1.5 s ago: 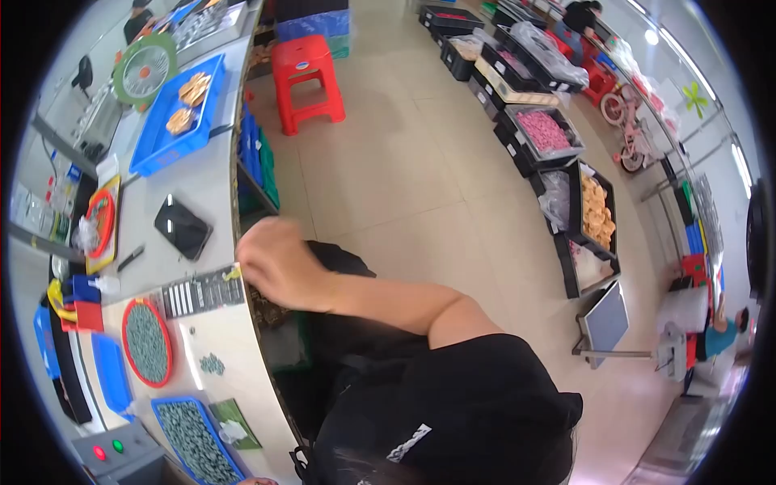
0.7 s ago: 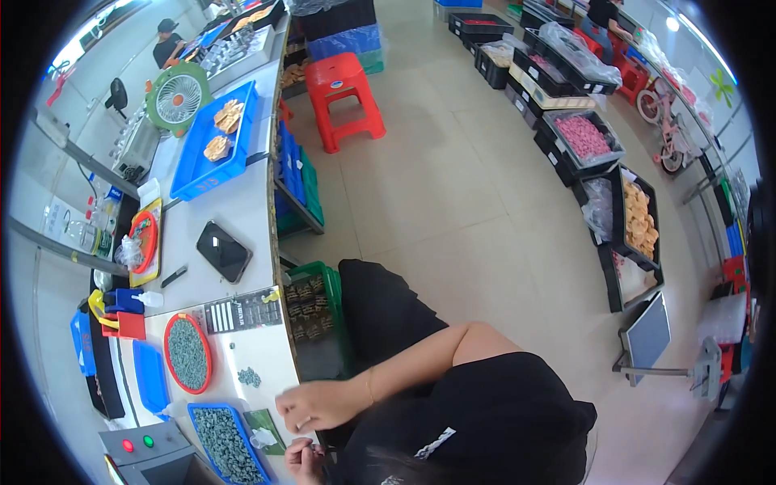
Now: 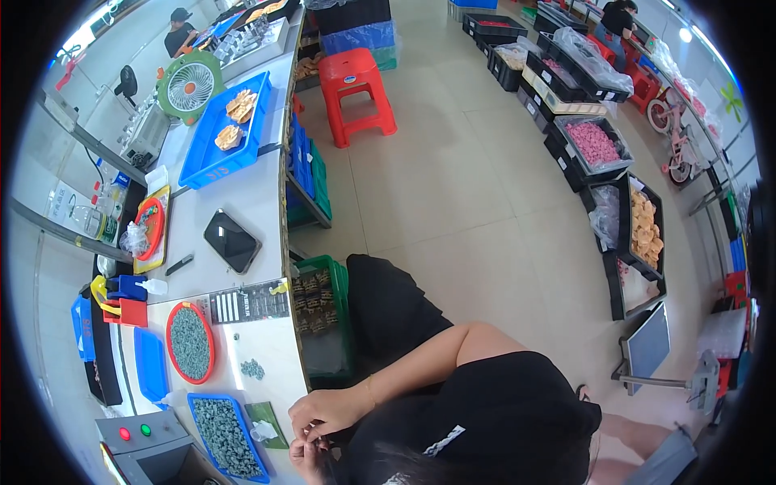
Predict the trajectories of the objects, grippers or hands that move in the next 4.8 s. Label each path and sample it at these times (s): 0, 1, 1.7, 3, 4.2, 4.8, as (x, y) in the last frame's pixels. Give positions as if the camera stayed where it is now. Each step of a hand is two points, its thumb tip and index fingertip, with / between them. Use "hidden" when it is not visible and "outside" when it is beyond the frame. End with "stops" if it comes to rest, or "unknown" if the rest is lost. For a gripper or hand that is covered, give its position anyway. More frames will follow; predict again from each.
left hand: (307, 442)/(311, 436) (307, 443)/(311, 442) (267, 452)/(265, 448) (249, 471)/(243, 467) (257, 464)/(248, 461) (260, 463)/(250, 462)
right hand: (315, 440)/(312, 439) (320, 439)/(318, 437) (257, 424)/(251, 426) (242, 447)/(237, 447) (249, 462)/(238, 465) (254, 461)/(243, 463)

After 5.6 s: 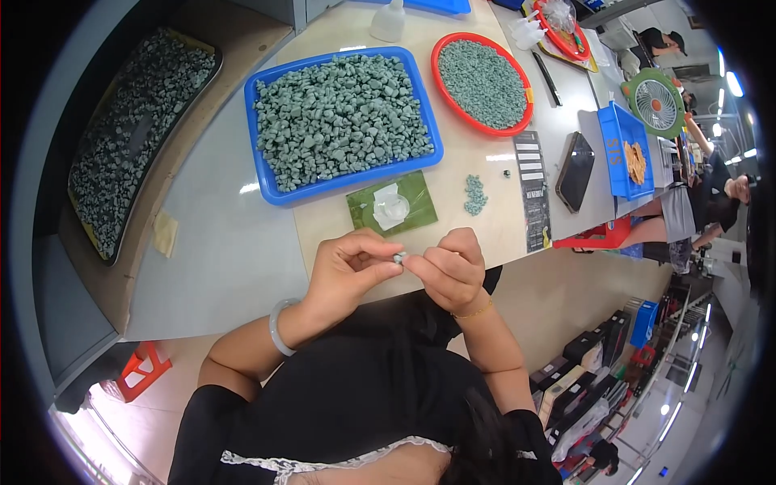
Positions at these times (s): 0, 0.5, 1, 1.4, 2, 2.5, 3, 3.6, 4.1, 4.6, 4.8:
small gray-green figurine piece: (399, 258) (402, 253) (402, 255) (399, 254) (391, 226) (395, 236) (398, 239) (385, 238) (389, 243) (399, 241) (401, 235)
left hand: (399, 268)/(399, 249) (397, 259)/(406, 241) (394, 254)/(405, 241) (393, 252)/(400, 234) (387, 239)/(392, 213) (389, 246)/(395, 223) (389, 256)/(397, 229) (377, 239)/(380, 215) (382, 245)/(390, 224) (390, 246)/(398, 230) (395, 237)/(400, 219)
right hand: (418, 266)/(410, 257) (443, 250)/(453, 244) (474, 239)/(481, 232) (504, 263)/(512, 258) (503, 268)/(509, 264) (502, 267)/(506, 262) (496, 267)/(501, 261) (496, 263)/(501, 259) (495, 263)/(500, 260) (496, 255)/(501, 252) (495, 246)/(500, 243)

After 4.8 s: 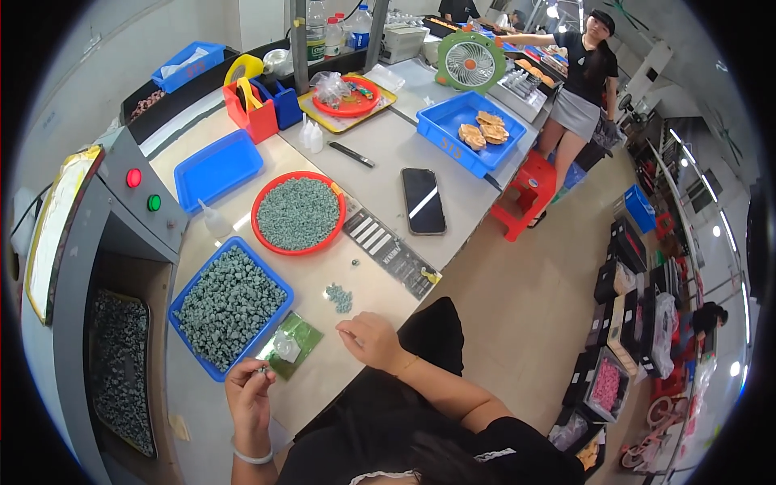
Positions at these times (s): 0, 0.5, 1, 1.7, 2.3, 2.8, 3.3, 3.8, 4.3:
small gray-green figurine piece: (263, 371) (264, 362) (264, 353) (280, 367) (300, 386) (305, 400) (303, 398) (291, 388) (221, 352)
left hand: (261, 374)/(257, 363) (262, 397)/(259, 384) (262, 359)/(260, 347) (275, 372)/(273, 358) (301, 393)/(296, 383) (309, 406)/(298, 405) (306, 405)/(297, 405) (285, 391)/(283, 386) (218, 359)/(213, 344)
right hand: (344, 332)/(343, 329) (352, 359)/(350, 356) (353, 324)/(348, 322) (346, 341)/(343, 339) (304, 388)/(304, 386) (308, 398)/(309, 393) (317, 397)/(305, 397) (356, 325)/(350, 317) (352, 329)/(347, 323)

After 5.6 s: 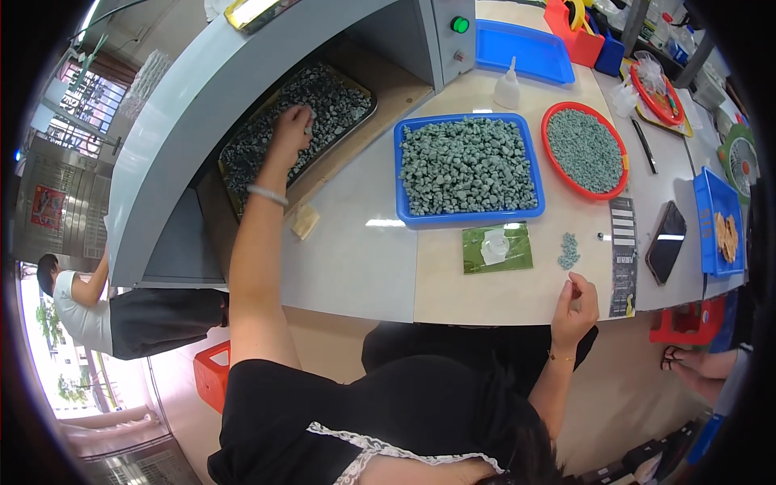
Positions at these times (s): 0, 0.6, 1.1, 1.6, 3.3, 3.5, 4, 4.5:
small gray-green figurine piece: hidden hidden (375, 215) (390, 234) hidden (450, 253) (448, 250) (452, 255)
tiny gray-green plastic part: hidden hidden hidden hidden (489, 245) (489, 243) (484, 240) (457, 258)
left hand: (308, 109)/(313, 117) (355, 180)/(362, 179) (369, 223)/(368, 214) (383, 232)/(390, 225) (452, 266)/(458, 263) (447, 258)/(454, 248) (446, 257)/(451, 245) unknown
right hand: (572, 283)/(573, 276) (566, 277)/(566, 271) (571, 273)/(572, 267) (583, 257)/(584, 252) (490, 251)/(493, 247) (497, 244)/(498, 240) (492, 243)/(491, 238) (459, 259)/(463, 254)

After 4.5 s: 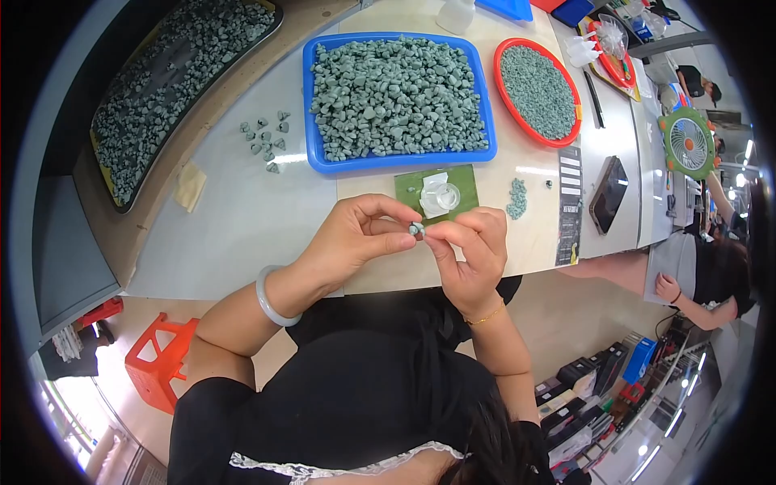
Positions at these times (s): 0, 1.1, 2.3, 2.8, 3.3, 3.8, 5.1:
small gray-green figurine piece: (416, 230) (378, 117) hidden hidden hidden hidden hidden
small gray-green figurine piece: hidden hidden (333, 193) hidden hidden hidden (408, 211)
tiny gray-green plastic part: hidden hidden hidden (458, 259) (431, 277) (428, 278) (447, 196)
right hand: (425, 234)/(434, 230) (487, 245)/(493, 232) (547, 196)/(549, 189) (465, 257)/(465, 251) (432, 278)/(441, 271) (430, 280)/(440, 274) (459, 201)/(461, 197)

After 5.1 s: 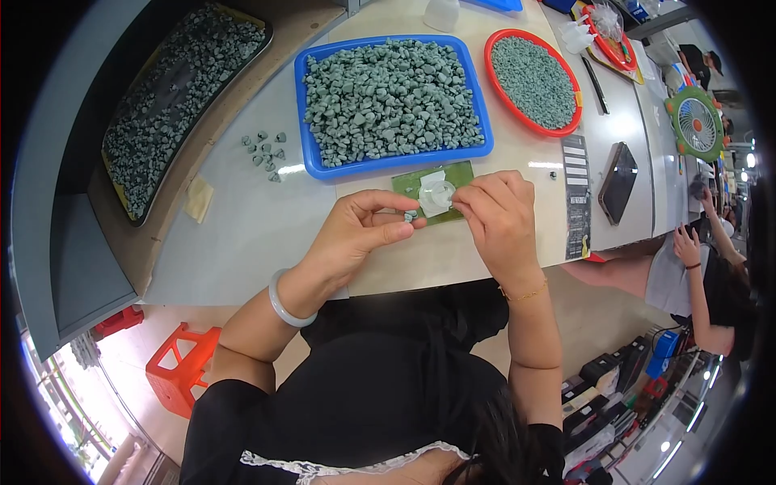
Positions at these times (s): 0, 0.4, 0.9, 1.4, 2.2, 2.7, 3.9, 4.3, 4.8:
small gray-green figurine piece: (410, 217) (417, 224) (415, 229) (421, 233) hidden hidden hidden hidden hidden
small gray-green figurine piece: hidden hidden hidden hidden hidden (372, 213) hidden (399, 247) (402, 210)
tiny gray-green plastic part: (450, 199) (425, 225) hidden hidden hidden hidden hidden hidden hidden
tiny gray-green plastic part: hidden hidden hidden hidden hidden hidden hidden (455, 227) (456, 204)
left hand: (411, 230)/(413, 204) (416, 235)/(415, 211) (414, 238)/(417, 221) (420, 241)/(421, 221) (269, 144)/(271, 132) (358, 214)/(374, 193) (427, 269)/(429, 268) (399, 256)/(406, 242) (399, 214)/(407, 200)
right hand: (464, 203)/(464, 199) (431, 227)/(439, 222) (431, 236)/(429, 230) (515, 241)/(517, 241) (566, 218)/(566, 212) (551, 188)/(551, 181) (443, 273)/(449, 266) (462, 229)/(469, 226) (465, 210)/(470, 205)

